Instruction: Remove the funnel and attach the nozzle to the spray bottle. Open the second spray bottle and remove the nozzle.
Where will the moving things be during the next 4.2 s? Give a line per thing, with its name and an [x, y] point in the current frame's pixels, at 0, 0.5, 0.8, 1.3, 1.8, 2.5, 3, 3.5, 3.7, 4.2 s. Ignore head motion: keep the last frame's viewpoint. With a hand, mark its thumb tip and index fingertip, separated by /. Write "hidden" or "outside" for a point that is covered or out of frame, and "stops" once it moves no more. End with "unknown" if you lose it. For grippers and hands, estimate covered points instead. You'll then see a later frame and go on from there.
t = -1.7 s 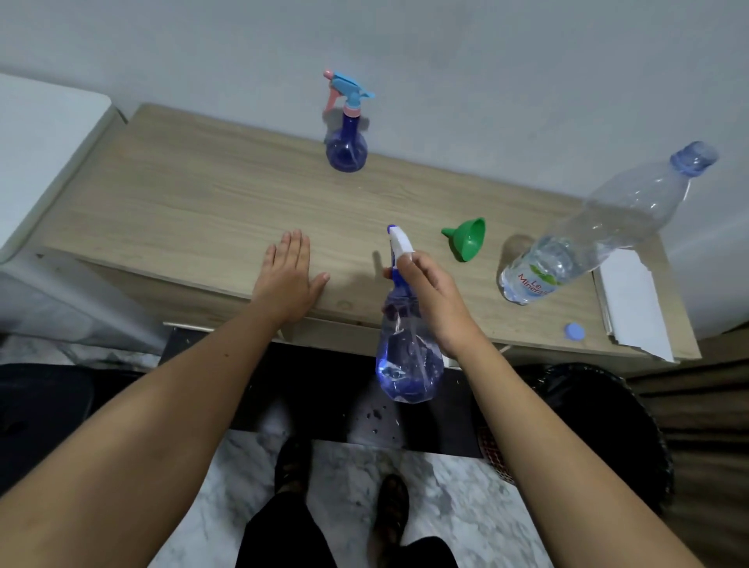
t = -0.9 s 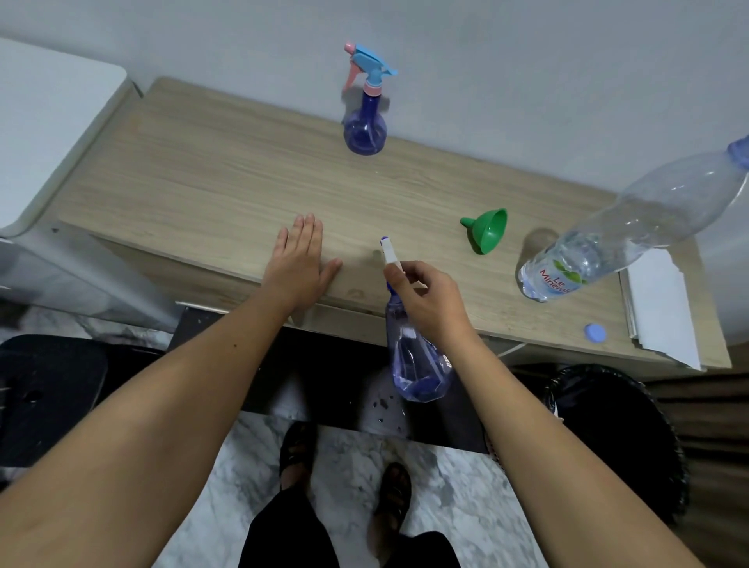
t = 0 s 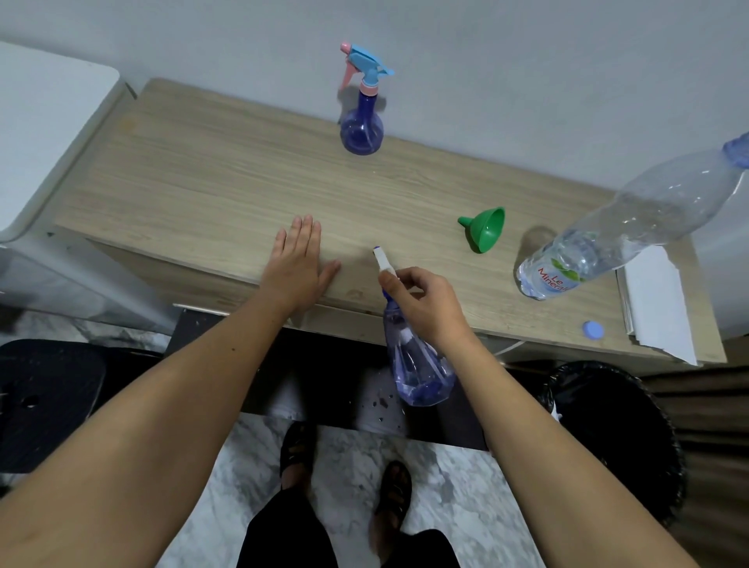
blue spray bottle with white nozzle: [417, 354] [430, 327] [443, 299] [453, 261] [439, 197] [430, 122] stops
left hand: [335, 260]/[310, 226] [359, 295]/[361, 264] [435, 321]/[419, 269] [460, 295]/[443, 256] [455, 226]/[424, 191] [444, 151]/[419, 122] [447, 158]/[417, 121] [389, 166]/[363, 136] [371, 156]/[345, 127] [370, 144]/[351, 117]
right hand: [385, 269]/[386, 284] [401, 263]/[414, 245] [446, 247]/[449, 246] [486, 229]/[481, 220] [467, 172]/[472, 160] [446, 87]/[450, 81] [448, 91]/[454, 73] [423, 149]/[438, 138] [389, 127]/[404, 113] [366, 95]/[377, 86]

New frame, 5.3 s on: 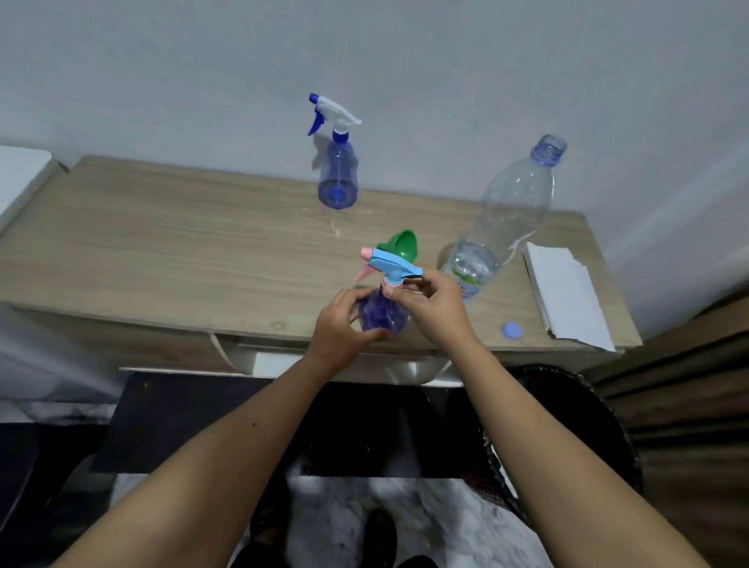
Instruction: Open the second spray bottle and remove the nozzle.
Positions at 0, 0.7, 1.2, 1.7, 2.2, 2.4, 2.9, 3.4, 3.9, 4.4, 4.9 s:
round purple spray bottle: [382, 312] [382, 320] [379, 318] [373, 319] [354, 315] stops
light blue and pink spray nozzle: [392, 265] [393, 277] [392, 280] [383, 281] [358, 275] [353, 275] [356, 275] [352, 270] [368, 234] [420, 199] [396, 291]
left hand: [392, 332]/[370, 294] [394, 343]/[371, 299] [391, 344]/[370, 298] [381, 343]/[360, 304] [359, 338]/[340, 300] [355, 337]/[338, 299] [354, 342]/[338, 303] stops
right hand: [388, 295]/[393, 280] [387, 299]/[402, 278] [384, 303]/[400, 279] [378, 305]/[394, 283] [358, 299]/[367, 272] [344, 300]/[355, 263] [354, 294]/[362, 265] [349, 297]/[365, 270] [362, 261]/[387, 232] [414, 234]/[441, 209] [401, 313]/[413, 290]

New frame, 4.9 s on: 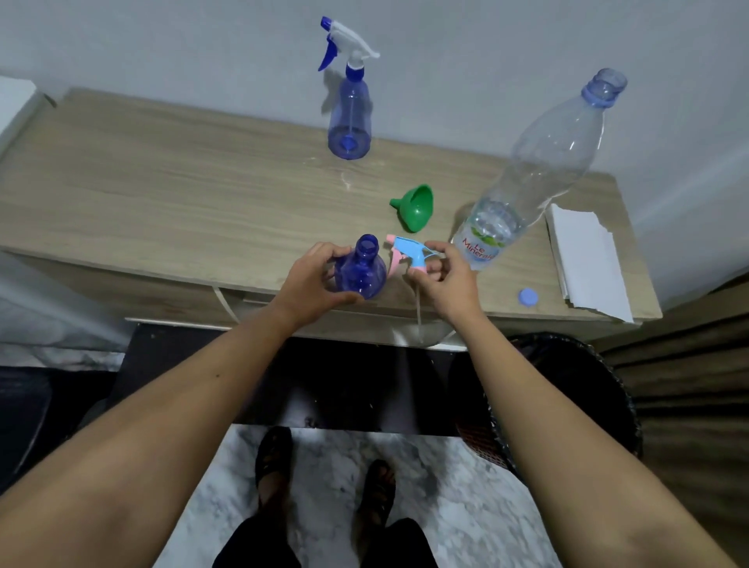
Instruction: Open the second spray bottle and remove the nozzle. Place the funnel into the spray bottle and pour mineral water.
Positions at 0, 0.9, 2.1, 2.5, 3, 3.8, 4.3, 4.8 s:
green funnel: [414, 207] [414, 207] [407, 201] [384, 217] [370, 227] stops
right hand: [413, 274]/[426, 250] [406, 246]/[422, 233] [427, 227]/[426, 221] [405, 244]/[401, 238] [390, 258]/[385, 245] [487, 222]/[560, 209] [483, 207]/[547, 184] [510, 192]/[548, 172]

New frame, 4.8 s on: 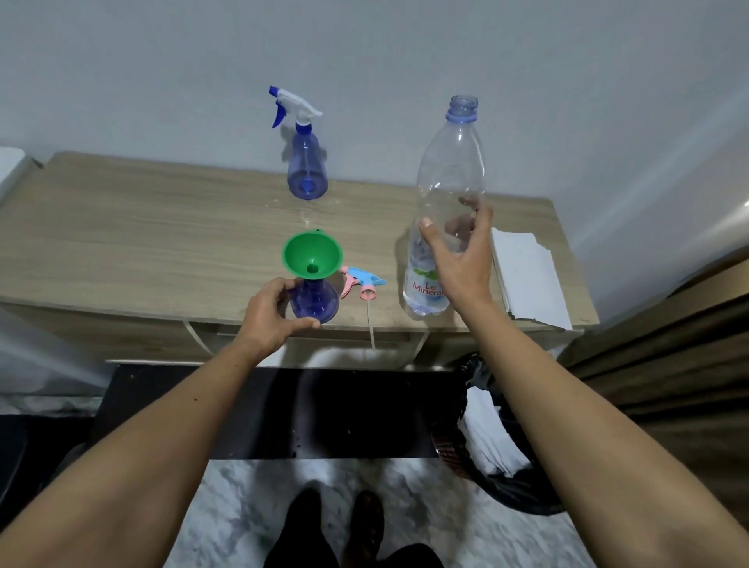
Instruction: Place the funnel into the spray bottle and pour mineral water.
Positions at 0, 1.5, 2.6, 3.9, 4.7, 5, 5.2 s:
large clear mineral water bottle: [446, 208] [408, 326] [409, 317] [399, 310] [436, 231] [437, 205] [444, 197]
right hand: [424, 221]/[456, 203] [390, 325]/[409, 293] [393, 324]/[411, 287] [381, 322]/[406, 285] [412, 248]/[450, 225] [416, 221]/[450, 203] [421, 217]/[456, 191]

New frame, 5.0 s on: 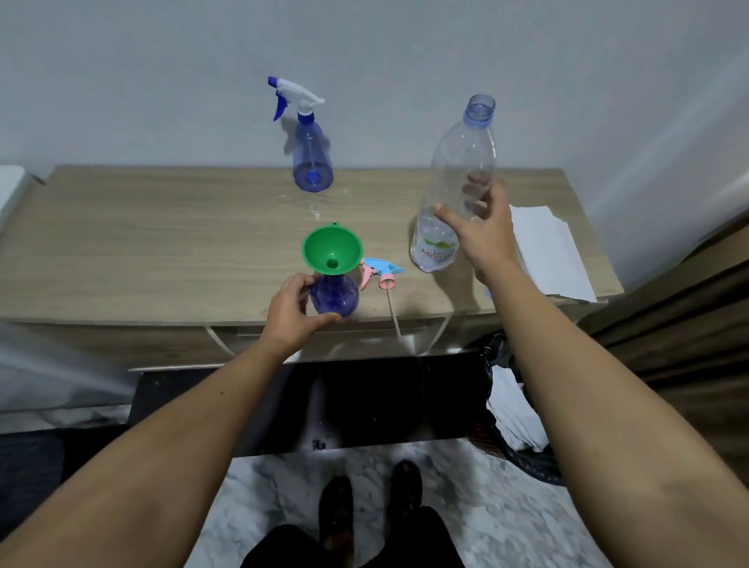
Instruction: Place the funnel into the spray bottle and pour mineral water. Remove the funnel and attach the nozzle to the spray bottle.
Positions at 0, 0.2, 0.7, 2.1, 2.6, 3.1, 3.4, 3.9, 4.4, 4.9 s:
light blue and pink spray nozzle: [382, 268] [382, 268] [382, 268] [382, 268] [382, 268] [382, 268] [382, 268] [379, 272] [381, 277] [390, 246]
green funnel: [332, 251] [332, 251] [332, 251] [338, 234] [358, 217] [361, 227] stops
large clear mineral water bottle: [455, 187] [460, 178] [460, 170] stops
right hand: [435, 206]/[467, 184] [439, 201]/[472, 170] [441, 220]/[481, 191] [359, 249]/[359, 244] [377, 231]/[378, 224] [374, 246]/[375, 237] [380, 255]/[384, 244] [373, 278]/[395, 271] [387, 278]/[390, 275] [398, 250]/[397, 244]

